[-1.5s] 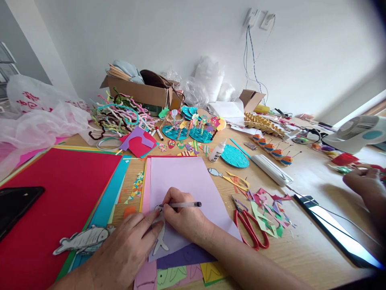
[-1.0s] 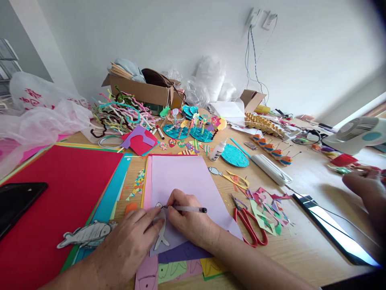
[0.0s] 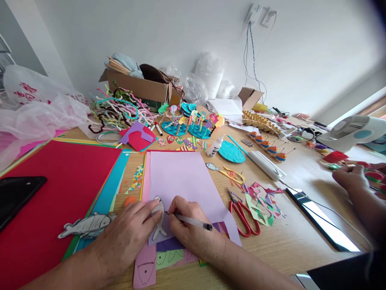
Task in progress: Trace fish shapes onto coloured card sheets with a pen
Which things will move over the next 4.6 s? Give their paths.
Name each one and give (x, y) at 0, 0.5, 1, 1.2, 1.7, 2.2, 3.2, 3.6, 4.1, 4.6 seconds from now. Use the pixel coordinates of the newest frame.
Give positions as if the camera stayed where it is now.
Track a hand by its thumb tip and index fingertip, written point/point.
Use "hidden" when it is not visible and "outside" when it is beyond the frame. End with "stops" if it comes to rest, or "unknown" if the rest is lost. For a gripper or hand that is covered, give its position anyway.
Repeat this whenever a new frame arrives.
clear pen with black cap: (189, 220) (190, 229) (189, 242) (192, 244) (200, 254) (201, 254) (187, 231) stops
left hand: (148, 222)/(163, 215) (155, 221)/(163, 215) (155, 222)/(162, 215) (155, 223)/(162, 215) (152, 224)/(162, 216) (152, 224)/(162, 216) (156, 224)/(163, 218) stops
right hand: (175, 217)/(171, 217) (175, 225)/(171, 225) (172, 237)/(169, 237) (174, 238)/(170, 239) (180, 246)/(175, 247) (180, 246)/(176, 249) (170, 235)/(169, 239) (172, 237)/(169, 239) (172, 238)/(169, 241) (170, 241)/(168, 244)

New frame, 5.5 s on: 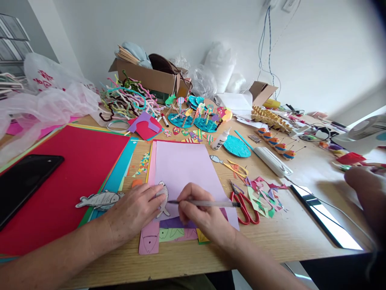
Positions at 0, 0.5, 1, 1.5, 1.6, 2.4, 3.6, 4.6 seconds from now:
clear pen with black cap: (204, 203) (196, 201) (182, 204) (181, 204) (180, 204) (183, 195) (183, 198) (207, 211)
long white paper fish template with forked tail: (162, 200) (162, 199) (160, 192) (160, 191) (160, 191) (162, 198) stops
left hand: (159, 202)/(165, 200) (157, 201)/(165, 200) (155, 199)/(163, 200) (158, 200)/(163, 200) (158, 200)/(163, 200) (160, 196)/(168, 200) (157, 196)/(169, 196) (150, 196)/(166, 200)
right hand: (179, 204)/(179, 204) (178, 208)/(174, 209) (168, 216)/(164, 219) (168, 216)/(163, 219) (168, 216)/(163, 219) (171, 207)/(167, 207) (169, 207)/(166, 207) (185, 208)/(180, 211)

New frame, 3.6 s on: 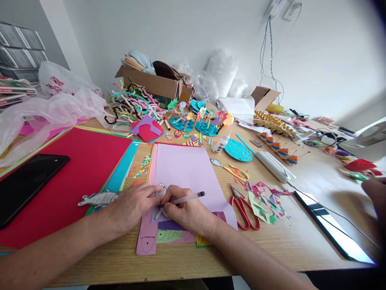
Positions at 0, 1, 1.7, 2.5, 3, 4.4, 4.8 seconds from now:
clear pen with black cap: (182, 200) (204, 213) (208, 242) (210, 240) (208, 241) (192, 202) (184, 202)
long white paper fish template with forked tail: (161, 200) (161, 200) (162, 200) (112, 186) (94, 209) (109, 218) (109, 218)
small striped paper fish template: (101, 198) (101, 198) (101, 198) (101, 198) (101, 198) (115, 175) hidden
left hand: (157, 197)/(168, 198) (150, 197)/(166, 202) (154, 194)/(165, 194) (107, 172)/(120, 178) (102, 197)/(114, 193) (121, 177)/(126, 180) (136, 187)/(150, 196)
right hand: (168, 208)/(165, 208) (183, 210)/(178, 212) (198, 226)/(189, 230) (202, 232)/(194, 238) (199, 234)/(192, 239) (173, 204)/(172, 201) (167, 204)/(165, 201)

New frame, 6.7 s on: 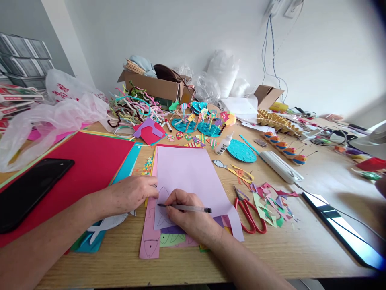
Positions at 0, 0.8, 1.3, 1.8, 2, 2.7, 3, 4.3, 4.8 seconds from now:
clear pen with black cap: (185, 208) (188, 208) (190, 206) (233, 218) (223, 220) (207, 206) (198, 207) (190, 225) (192, 225)
small striped paper fish template: hidden hidden hidden (141, 177) (172, 189) (187, 197) (181, 199) (178, 199) (178, 201)
left hand: (147, 190)/(154, 203) (147, 190)/(155, 203) (145, 189)/(156, 202) (153, 163)/(163, 167) (178, 175)/(184, 173) (169, 173)/(174, 177) (159, 186)/(168, 195) (162, 190)/(177, 202) (159, 185)/(174, 192)
right hand: (169, 210)/(165, 210) (173, 214)/(170, 213) (175, 211)/(173, 211) (202, 196)/(194, 196) (198, 202)/(193, 196) (196, 200)/(190, 189) (191, 203)/(182, 193) (184, 216)/(177, 205) (184, 221)/(176, 209)

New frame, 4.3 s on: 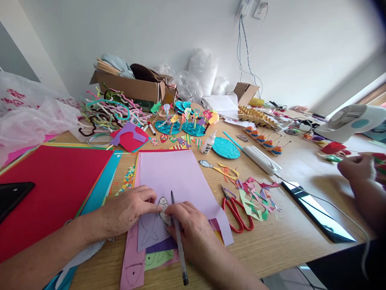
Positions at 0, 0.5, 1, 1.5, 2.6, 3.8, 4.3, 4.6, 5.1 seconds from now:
clear pen with black cap: (179, 236) (180, 236) (180, 236) (181, 237) (181, 237) (183, 234) (183, 234) (193, 229) (188, 209)
left hand: (146, 202)/(164, 213) (142, 197)/(159, 202) (147, 205)/(164, 211) (150, 208)/(164, 210) (147, 198)/(159, 212) (148, 205)/(164, 216) (147, 205)/(164, 215) (147, 203)/(164, 214) (154, 202)/(162, 216)
right hand: (172, 227)/(163, 216) (172, 232)/(162, 221) (171, 230)/(163, 221) (172, 232)/(163, 221) (172, 231)/(163, 222) (177, 229)/(165, 219) (177, 228)/(164, 218) (178, 221)/(172, 217) (170, 217)/(166, 218)

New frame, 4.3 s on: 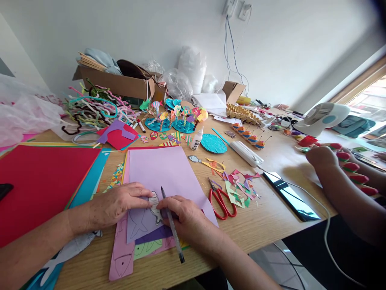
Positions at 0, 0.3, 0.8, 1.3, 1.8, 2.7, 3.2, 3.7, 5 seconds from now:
clear pen with black cap: (172, 224) (181, 218) (176, 200) (171, 200) (171, 202) (170, 198) (174, 194) (180, 196) (174, 199)
left hand: (137, 200)/(154, 208) (137, 198)/(154, 207) (144, 197)/(152, 210) (144, 197)/(152, 209) (145, 197)/(151, 209) (143, 193)/(151, 202) (141, 193)/(150, 202) (138, 195)/(150, 205) (147, 229)/(162, 211)
right hand: (167, 219)/(153, 211) (166, 212)/(161, 209) (159, 208)/(154, 210) (157, 208)/(152, 209) (157, 208)/(152, 209) (158, 203)/(154, 204) (161, 201)/(157, 200) (164, 191)/(161, 191) (161, 195)/(155, 195)

